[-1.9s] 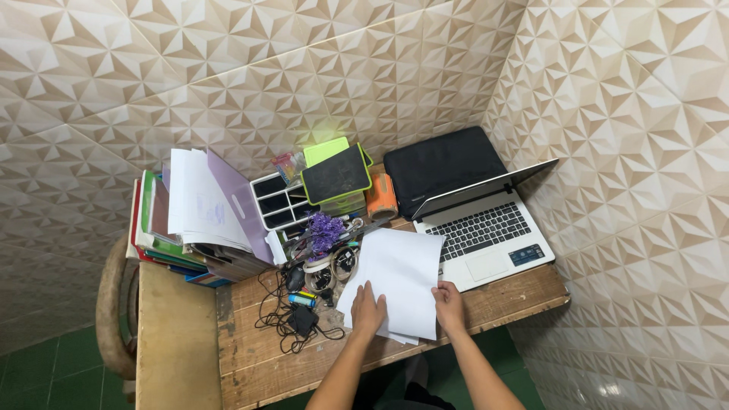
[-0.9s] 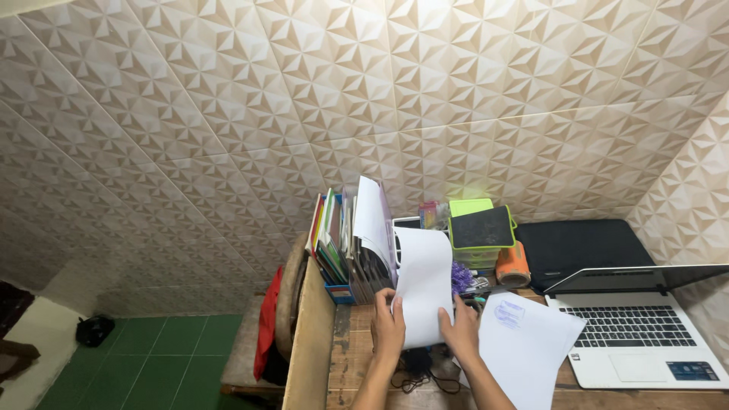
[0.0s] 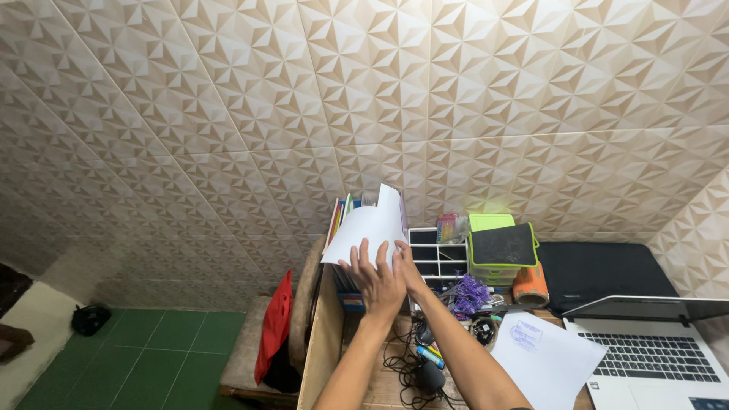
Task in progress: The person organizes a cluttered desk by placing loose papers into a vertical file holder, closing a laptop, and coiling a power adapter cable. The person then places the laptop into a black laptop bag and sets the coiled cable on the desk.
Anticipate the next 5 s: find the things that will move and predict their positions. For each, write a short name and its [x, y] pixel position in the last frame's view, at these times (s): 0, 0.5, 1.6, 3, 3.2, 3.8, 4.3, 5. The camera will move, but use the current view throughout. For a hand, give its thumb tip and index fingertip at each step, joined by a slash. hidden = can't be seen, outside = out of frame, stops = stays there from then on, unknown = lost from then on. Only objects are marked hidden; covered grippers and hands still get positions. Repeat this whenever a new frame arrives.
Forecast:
blank white paper sheet: [362, 233] [358, 245] [364, 228] [380, 218] [381, 218] [394, 223] stops
white paper sheet with purple stamp: [544, 362] [544, 362] [544, 362] [544, 362] [544, 362] [544, 362] [522, 371] [525, 376]
left hand: [398, 261]/[383, 244] [387, 252]/[388, 237] [397, 255]/[395, 240] [399, 262]/[397, 251] [397, 266]/[396, 251] [471, 350]/[469, 323] [495, 396]/[483, 365] [503, 404]/[488, 378]
right hand: [395, 252]/[395, 243] [393, 249]/[396, 232] [401, 266]/[393, 261] [389, 281]/[391, 272] [395, 278]/[393, 273] [477, 359]/[480, 357] outside [550, 399]/[557, 400]

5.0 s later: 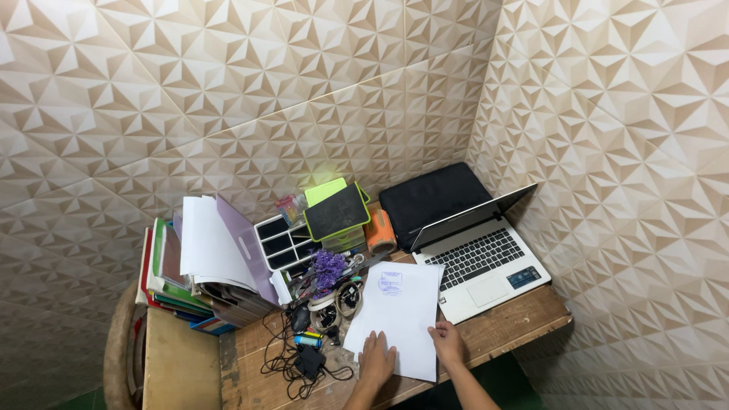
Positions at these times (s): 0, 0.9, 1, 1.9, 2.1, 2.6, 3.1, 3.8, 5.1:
white paper sheet with purple stamp: [396, 318] [376, 316] [356, 315] [214, 262] [212, 250] [190, 244] [188, 245] [195, 238] [178, 241]
left hand: [394, 349]/[379, 331] [345, 325]/[337, 318] [328, 328]/[320, 321] [243, 303]/[233, 300] [243, 295]/[231, 291] [237, 282]/[205, 278] [250, 274]/[239, 249] [261, 266]/[251, 247] [248, 271]/[244, 254]
right hand: [426, 325]/[434, 322] [408, 316]/[411, 303] [392, 318]/[399, 297] [254, 264]/[256, 253] [247, 254]/[247, 245] [239, 244]/[239, 232] [251, 234]/[247, 232] [265, 266]/[257, 268] [257, 278]/[255, 278]

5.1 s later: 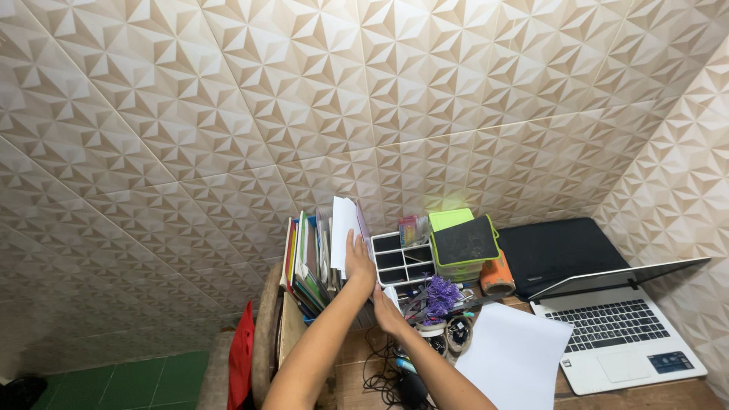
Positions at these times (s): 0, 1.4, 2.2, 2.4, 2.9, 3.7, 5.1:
white paper sheet with purple stamp: [345, 233] [377, 237] [377, 237] [377, 237] [377, 237] [377, 237] hidden
blank white paper sheet: [515, 356] [517, 363] [499, 350] [461, 325] [392, 284] [345, 246] [360, 234]
left hand: [370, 275]/[367, 257] [499, 389]/[479, 363] [457, 329]/[449, 309] [420, 316]/[414, 301] [368, 295]/[362, 289] [373, 278]/[358, 276] [382, 274]/[376, 257]
right hand: [378, 284]/[368, 283] [546, 374]/[549, 370] [520, 361]/[534, 336] [480, 339]/[491, 312] [390, 280]/[396, 268] [370, 254]/[368, 236] [376, 303]/[371, 288]

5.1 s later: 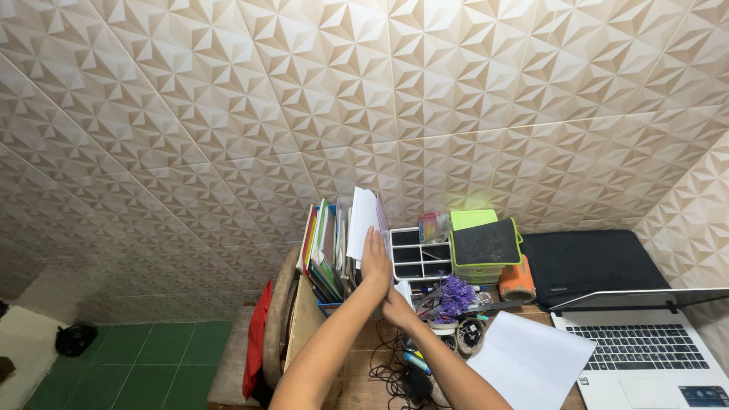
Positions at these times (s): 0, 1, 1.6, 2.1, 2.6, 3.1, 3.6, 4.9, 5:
creased white paper sheet: [531, 360] [531, 360] [526, 370] [553, 385] [528, 356] [469, 327] [432, 300] [377, 207] [376, 207]
left hand: [387, 265]/[383, 248] [462, 335]/[454, 308] [511, 397]/[500, 370] [500, 357]/[488, 338] [459, 296]/[469, 300] [417, 288]/[393, 259] [398, 269]/[393, 259] [369, 241]/[362, 227] [375, 240]/[365, 222]
right hand: [379, 293]/[377, 278] [477, 341]/[477, 338] [537, 365]/[553, 367] [550, 361]/[548, 351] [545, 353]/[529, 326] [488, 296]/[491, 277] [446, 260]/[457, 243] [360, 257]/[359, 243] [361, 252]/[364, 236]

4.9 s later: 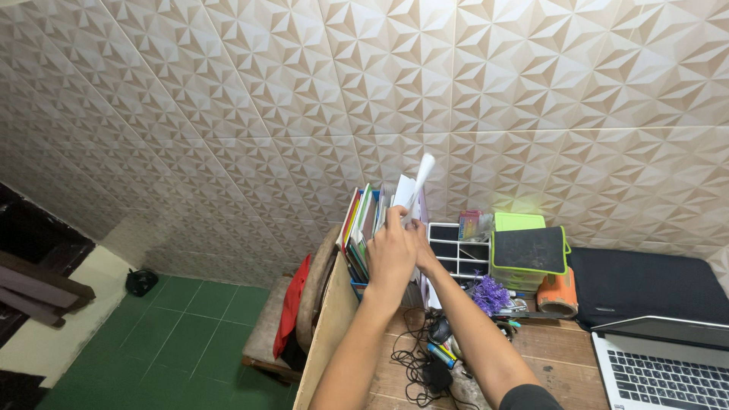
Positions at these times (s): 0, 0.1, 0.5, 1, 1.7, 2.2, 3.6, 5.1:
creased white paper sheet: [419, 191] [418, 191] [412, 191] [415, 189] [409, 203] [411, 202] [411, 207] [403, 223]
left hand: [406, 226]/[402, 212] [411, 227]/[405, 208] [402, 220]/[398, 193] [410, 211]/[405, 182] [404, 210]/[404, 184] [400, 211]/[403, 184] [414, 227]/[417, 203] [448, 310]/[456, 288]
right hand: [394, 245]/[396, 232] [396, 241]/[401, 226] [419, 237]/[421, 227] [414, 261]/[412, 246] [414, 259]/[417, 245] [411, 257]/[413, 252] [421, 258]/[425, 252] [440, 332]/[446, 313]

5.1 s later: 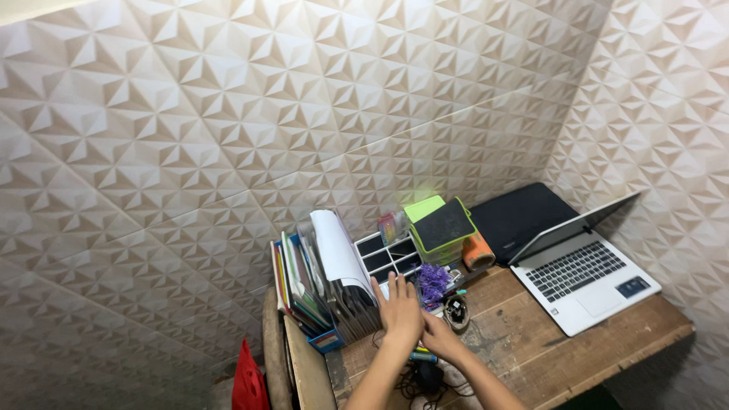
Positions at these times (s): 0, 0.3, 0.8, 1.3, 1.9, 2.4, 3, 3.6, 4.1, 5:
white ASUS laptop: [575, 268] [575, 268] [575, 268] [584, 269] [575, 281] [565, 289] [549, 297] [548, 299] [556, 295] [544, 307]
left hand: [410, 304]/[406, 281] [482, 335]/[484, 325] [533, 266]/[518, 244] [549, 239]/[548, 225] [531, 248]/[537, 241] [549, 320]/[552, 304] [537, 345]/[546, 320] [556, 349]/[547, 325] [569, 341]/[521, 317] [509, 261]/[490, 267]
right hand: [412, 327]/[407, 309] [489, 338]/[485, 330] [551, 276]/[550, 269] [566, 238]/[560, 221] [562, 240]/[558, 236] [585, 315]/[570, 300] [575, 340]/[562, 323] [575, 341]/[561, 322] [587, 336]/[575, 321] [540, 243]/[542, 249]

